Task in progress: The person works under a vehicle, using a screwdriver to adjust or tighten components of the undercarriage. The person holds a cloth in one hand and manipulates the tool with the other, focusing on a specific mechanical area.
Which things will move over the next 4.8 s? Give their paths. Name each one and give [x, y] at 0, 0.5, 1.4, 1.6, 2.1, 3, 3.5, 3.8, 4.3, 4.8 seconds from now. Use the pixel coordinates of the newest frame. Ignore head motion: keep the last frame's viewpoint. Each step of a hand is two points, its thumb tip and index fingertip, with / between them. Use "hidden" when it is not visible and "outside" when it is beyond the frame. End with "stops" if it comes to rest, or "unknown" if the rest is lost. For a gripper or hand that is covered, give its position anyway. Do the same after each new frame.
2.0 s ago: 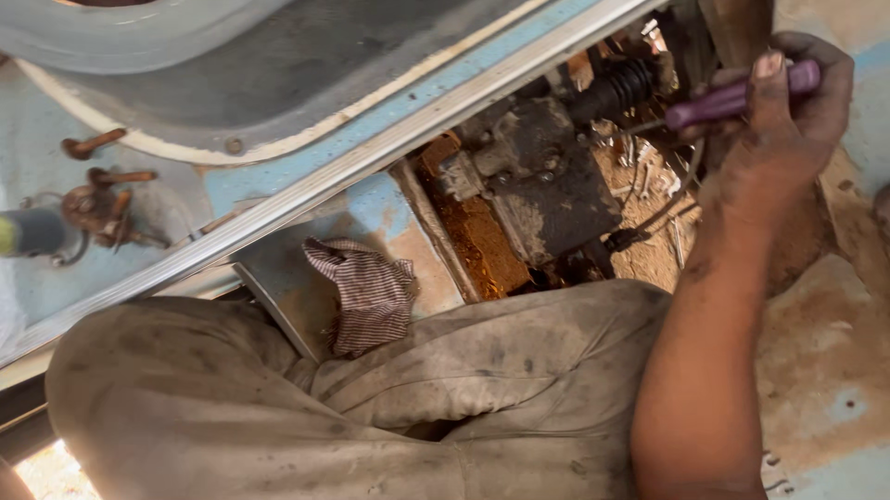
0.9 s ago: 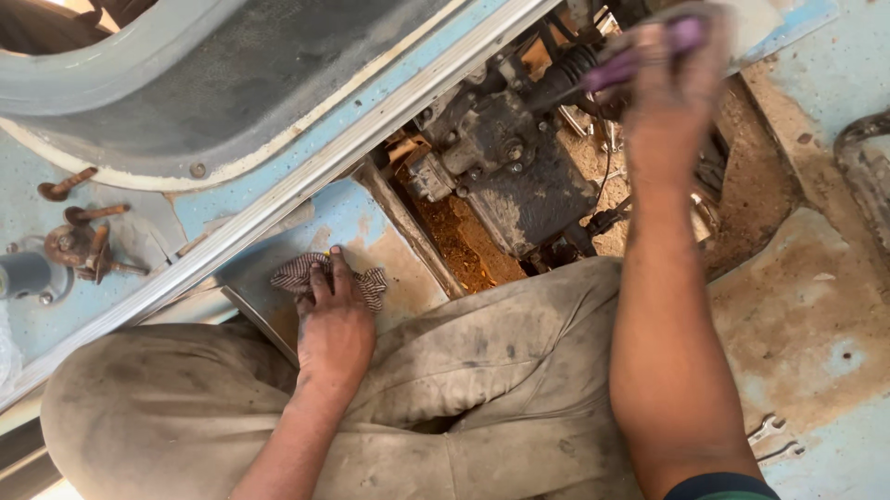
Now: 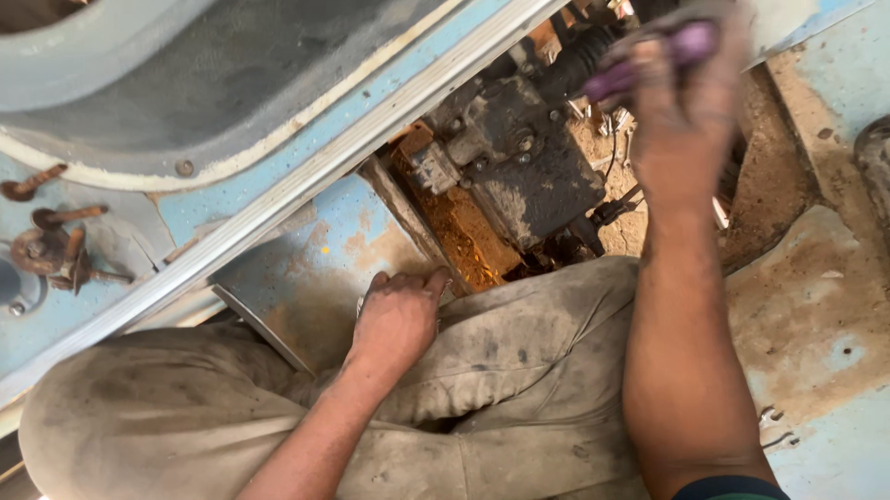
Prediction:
purple-handled screwdriver: [629, 74] [648, 70] [615, 71] [622, 69] [625, 68] [644, 51] [624, 55] [613, 56] [624, 52] [633, 54]
striped cloth rag: [382, 292] [392, 285] [376, 282] [375, 283] [398, 287] [354, 286] stops
left hand: [425, 300]/[435, 282] [445, 301]/[441, 296] [417, 301]/[402, 257] [404, 300]/[407, 291] [412, 291]/[405, 287] [414, 290]/[407, 270] [403, 290]/[405, 267] [405, 290]/[407, 268] [406, 285]/[408, 262] [409, 280]/[410, 258]
right hand: [634, 44]/[645, 32] [655, 27]/[668, 10] [667, 28]/outside [666, 28]/outside [676, 24]/[681, 18] [666, 17]/[673, 14] [670, 20]/[678, 11] [670, 18]/[677, 11] [690, 12]/outside [663, 32]/outside

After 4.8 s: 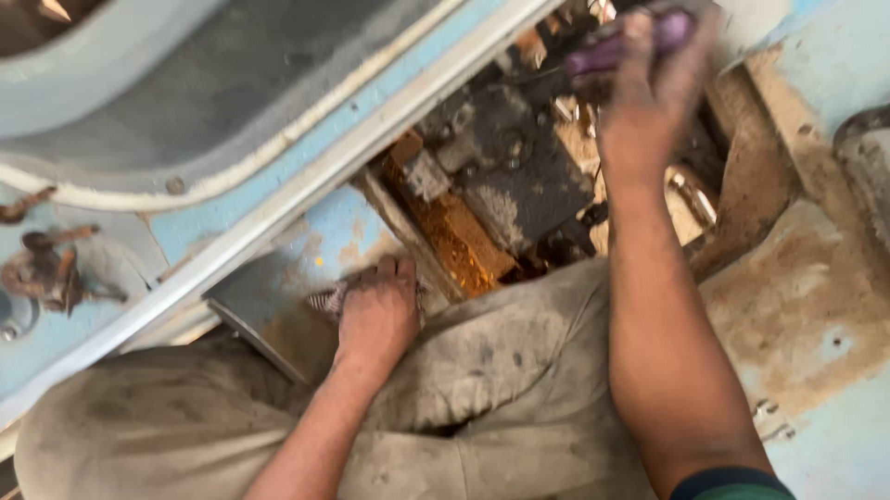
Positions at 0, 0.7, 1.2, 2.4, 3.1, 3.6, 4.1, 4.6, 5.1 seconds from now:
purple-handled screwdriver: [609, 54] [575, 61] [585, 57] [562, 62] [523, 105] [539, 90] [555, 67] [562, 63] [550, 74]
left hand: [401, 285]/[401, 263] [451, 291]/[444, 249] [445, 291]/[438, 257] [442, 287]/[440, 254] [441, 297]/[437, 267] stops
right hand: [637, 32]/outside [616, 30]/outside [613, 30]/outside [552, 36]/[576, 5] [556, 91]/[553, 74] [548, 75]/[542, 75] [550, 67]/[543, 65] [544, 63]/[543, 57] [533, 69]/[531, 54]

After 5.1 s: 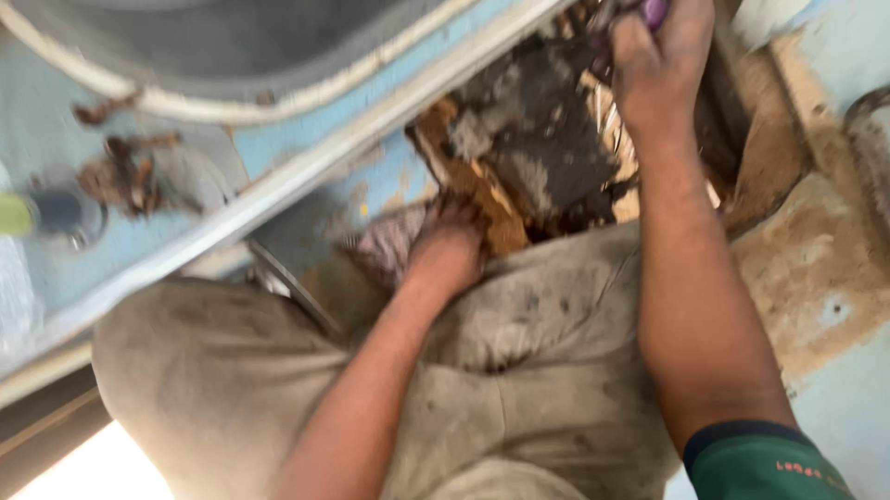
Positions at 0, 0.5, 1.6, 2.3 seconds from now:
purple-handled screwdriver: [626, 22] [624, 17] [694, 53] [658, 92]
striped cloth rag: [389, 244] [388, 245] [416, 248] [416, 248]
left hand: [486, 249]/[484, 222] [486, 249]/[484, 224] [449, 46]/outside [490, 46]/outside
right hand: [610, 17]/[612, 2] [608, 26]/[611, 2] [686, 56]/[689, 46] [689, 52]/[690, 55]

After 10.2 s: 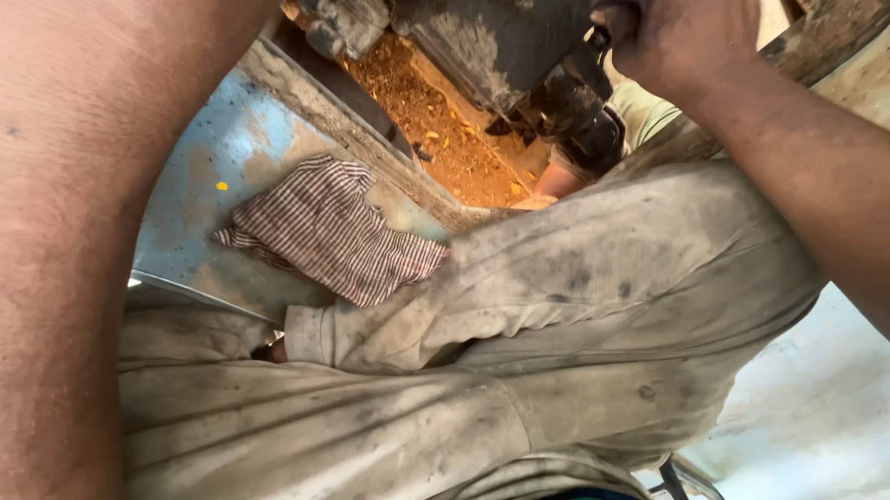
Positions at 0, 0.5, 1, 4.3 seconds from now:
purple-handled screwdriver: [609, 17] [587, 26] [572, 71] [547, 63]
right hand: [598, 29]/[613, 17] [595, 41]/[604, 34] [577, 66]/[577, 64] [535, 86]/[548, 66]

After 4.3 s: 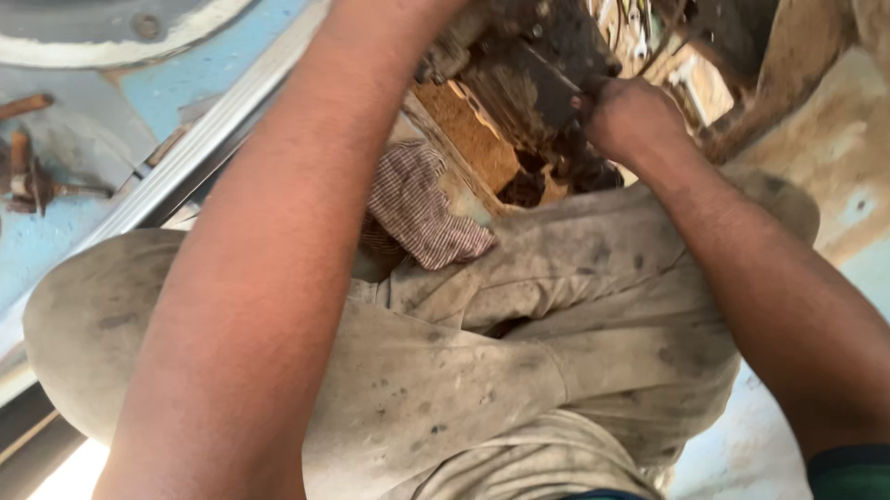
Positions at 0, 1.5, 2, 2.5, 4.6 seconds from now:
purple-handled screwdriver: [581, 94] [606, 108] [600, 93] [581, 45] [601, 91]
right hand: [573, 106]/[579, 100] [612, 141]/[612, 108] [599, 107]/[605, 71] [585, 51]/[584, 39] [604, 107]/[597, 90]

